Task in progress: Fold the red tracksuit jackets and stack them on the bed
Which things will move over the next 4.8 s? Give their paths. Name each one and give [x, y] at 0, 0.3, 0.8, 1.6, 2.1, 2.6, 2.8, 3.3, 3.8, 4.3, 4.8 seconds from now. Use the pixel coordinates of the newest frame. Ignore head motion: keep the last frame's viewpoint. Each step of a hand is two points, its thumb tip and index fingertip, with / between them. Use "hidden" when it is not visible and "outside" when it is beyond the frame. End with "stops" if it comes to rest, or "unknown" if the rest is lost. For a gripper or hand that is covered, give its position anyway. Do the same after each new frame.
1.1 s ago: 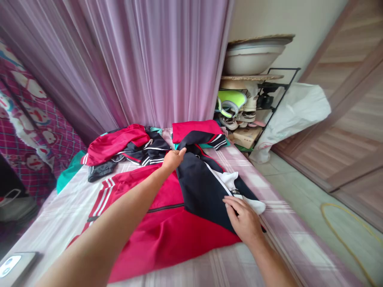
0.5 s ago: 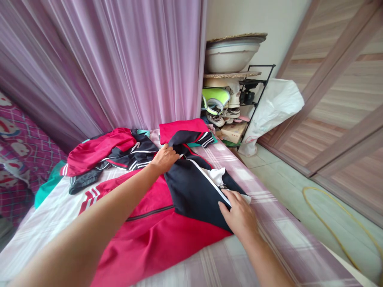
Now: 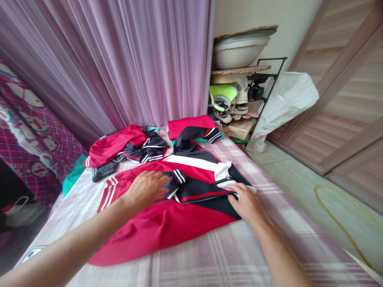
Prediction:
red, navy and white tracksuit jacket: [174, 195] [174, 198] [173, 199] [172, 200] [170, 200] [171, 205] [174, 201] [177, 198] [171, 200] [172, 198] [171, 195]
left hand: [169, 192]/[167, 186] [167, 176]/[167, 171] [130, 167]/[130, 170] [90, 246]/[81, 232] [120, 251]/[126, 231] [97, 246]/[98, 227] [100, 236]/[95, 231] [95, 237]/[92, 232] [148, 220]/[148, 205] [156, 220]/[151, 203] [154, 221]/[147, 204]
right hand: [232, 194]/[225, 187] [231, 192]/[225, 189] [237, 199]/[228, 192] [239, 208]/[239, 213] [242, 211]/[250, 219] [230, 205]/[224, 200] [191, 211]/[185, 195] [188, 218]/[185, 201] [185, 218]/[182, 201] [209, 200]/[204, 191] [214, 191]/[217, 189]

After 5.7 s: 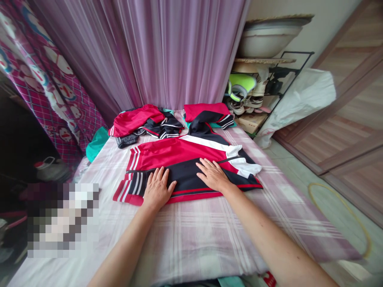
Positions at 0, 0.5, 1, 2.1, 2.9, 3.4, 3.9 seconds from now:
left hand: [173, 180]/[169, 170] [131, 166]/[135, 177] [150, 180]/[152, 176] [149, 180]/[150, 175] [149, 183]/[150, 177] [145, 179]/[147, 174] [140, 149]/[137, 150]
right hand: [198, 173]/[196, 163] [198, 173]/[196, 164] [199, 173]/[197, 164] [196, 171]/[194, 164] [208, 135]/[213, 132] [208, 130]/[206, 129] unknown

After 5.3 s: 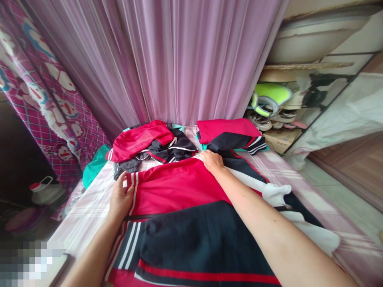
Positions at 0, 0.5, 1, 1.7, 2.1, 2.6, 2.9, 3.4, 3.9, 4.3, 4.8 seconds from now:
red, navy and white tracksuit jacket: [203, 207] [206, 209] [208, 211] [208, 218] [209, 220] [217, 237] [218, 235] [219, 246] [219, 248] [210, 232] [215, 234]
right hand: [201, 155]/[201, 156] [189, 173]/[185, 167] [192, 178]/[191, 167] [243, 219]/[235, 200] [253, 227]/[243, 209] [320, 281]/[304, 265] outside/[300, 269] outside [239, 262]/[221, 230] [245, 254]/[232, 228] [221, 235]/[211, 216]

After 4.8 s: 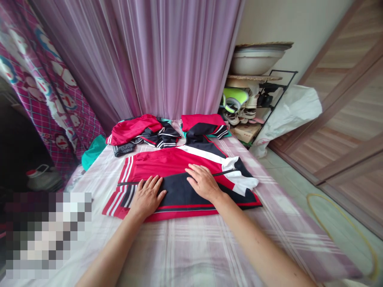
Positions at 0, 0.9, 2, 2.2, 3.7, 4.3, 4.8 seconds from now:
left hand: [165, 190]/[163, 178] [166, 191]/[164, 179] [164, 189]/[164, 178] [157, 191]/[159, 187] [159, 215]/[156, 202] stops
right hand: [190, 178]/[185, 170] [191, 176]/[187, 177] [200, 190]/[195, 184] [214, 194]/[208, 189] [219, 194]/[212, 190] stops

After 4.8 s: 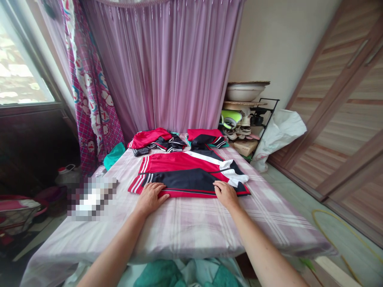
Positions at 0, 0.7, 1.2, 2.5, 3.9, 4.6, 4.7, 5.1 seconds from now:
left hand: [170, 195]/[167, 188] [167, 191]/[167, 188] [142, 183]/[140, 181] [131, 189]/[130, 187] [169, 186]/[167, 179] [153, 196]/[162, 190] [155, 197]/[164, 192] [165, 193]/[164, 194]
right hand: [217, 186]/[212, 185] [233, 184]/[229, 183] [232, 185]/[230, 184] [229, 174]/[229, 175] [224, 189]/[222, 180] [242, 188]/[233, 187] [247, 190]/[238, 190] [242, 195]/[236, 193]

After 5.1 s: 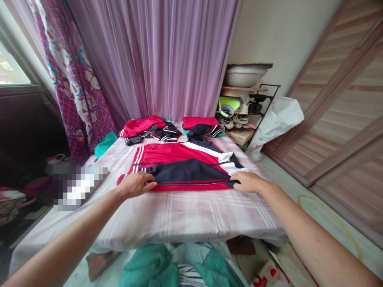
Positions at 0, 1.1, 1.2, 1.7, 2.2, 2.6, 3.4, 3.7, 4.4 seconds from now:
left hand: [156, 182]/[155, 183] [166, 179]/[166, 167] [166, 179]/[166, 167] [165, 178]/[166, 167] [165, 180]/[168, 167] [168, 178]/[167, 167] [165, 173]/[165, 170] stops
right hand: [234, 182]/[228, 181] [193, 162]/[193, 157] [196, 162]/[196, 157] [198, 163]/[197, 160] [199, 161]/[200, 160] [200, 162]/[200, 161] [214, 169]/[214, 164] [216, 166]/[217, 162] [217, 167]/[217, 163]

